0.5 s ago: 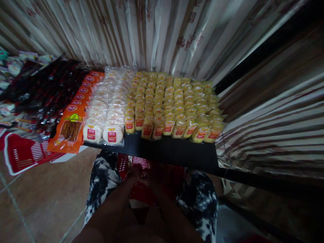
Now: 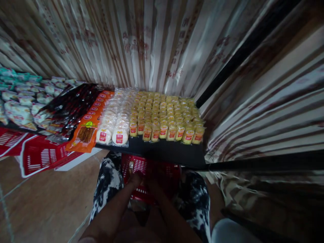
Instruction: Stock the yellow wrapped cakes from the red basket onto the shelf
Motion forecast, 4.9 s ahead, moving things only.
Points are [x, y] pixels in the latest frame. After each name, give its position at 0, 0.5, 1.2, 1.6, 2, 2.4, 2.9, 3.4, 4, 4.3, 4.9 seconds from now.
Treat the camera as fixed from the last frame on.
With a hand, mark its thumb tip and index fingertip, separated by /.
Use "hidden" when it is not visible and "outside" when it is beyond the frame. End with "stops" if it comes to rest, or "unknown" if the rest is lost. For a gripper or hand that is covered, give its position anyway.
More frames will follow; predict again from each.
yellow wrapped cake with red label: hidden [143, 176] [140, 176] [138, 162] [137, 149] [136, 135] [140, 133] stops

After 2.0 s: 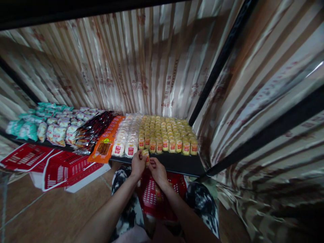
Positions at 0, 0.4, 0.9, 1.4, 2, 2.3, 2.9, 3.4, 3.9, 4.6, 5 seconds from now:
yellow wrapped cake with red label: [146, 158] [144, 146] [147, 145] [147, 145] [147, 145] [147, 145] [147, 145] hidden hidden hidden hidden
left hand: [145, 156]/[144, 150] [144, 147]/[141, 142] [146, 145]/[144, 139] [145, 146]/[145, 139] [147, 155]/[149, 148] [147, 155]/[149, 147] [146, 154]/[149, 147] [155, 152]/[155, 142] stops
right hand: [149, 163]/[148, 161] [155, 156]/[152, 147] [155, 156]/[153, 146] [155, 156]/[153, 146] [155, 156]/[153, 147] [155, 156]/[153, 147] [155, 156]/[153, 147] [160, 151]/[159, 147] [142, 132]/[144, 127] [142, 128]/[145, 123] [143, 127]/[146, 122]

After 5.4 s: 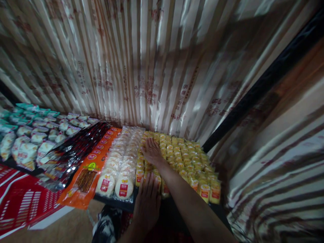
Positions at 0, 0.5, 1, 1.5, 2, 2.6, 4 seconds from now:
right hand: [142, 148]/[147, 140] [142, 144]/[147, 139] [146, 142]/[151, 135] [149, 139]/[154, 134] [152, 139]/[157, 134] [154, 142]/[160, 137] [163, 145]/[168, 140]

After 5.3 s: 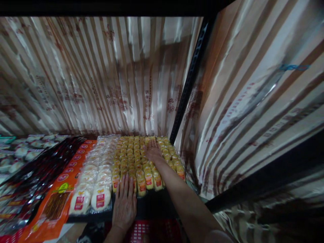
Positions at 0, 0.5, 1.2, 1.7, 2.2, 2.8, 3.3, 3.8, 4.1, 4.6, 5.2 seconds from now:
left hand: [132, 194]/[133, 179] [132, 194]/[132, 178] [133, 194]/[133, 179] [147, 201]/[150, 197] [148, 194]/[152, 188] [153, 192]/[157, 187] [155, 191]/[158, 182] [154, 189]/[158, 182] [157, 189]/[158, 180] [157, 190]/[158, 180] [155, 193]/[158, 180]
right hand: [145, 146]/[150, 141] [158, 181]/[159, 169] [155, 192]/[153, 183] [156, 193]/[151, 184] [157, 194]/[152, 182] [164, 191]/[159, 183] [161, 192]/[156, 179] [166, 190]/[161, 177] [163, 188]/[162, 174] [162, 188]/[161, 172] [175, 182]/[176, 173]

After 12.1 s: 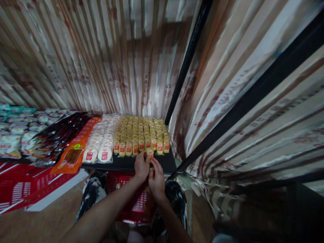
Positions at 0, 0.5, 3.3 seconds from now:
yellow wrapped cake with red label: [150, 155] [153, 152] [162, 154]
left hand: [147, 157]/[147, 152] [152, 151]/[151, 146] unknown
right hand: [152, 169]/[151, 160] [155, 162]/[154, 153] [138, 181]/[135, 183]

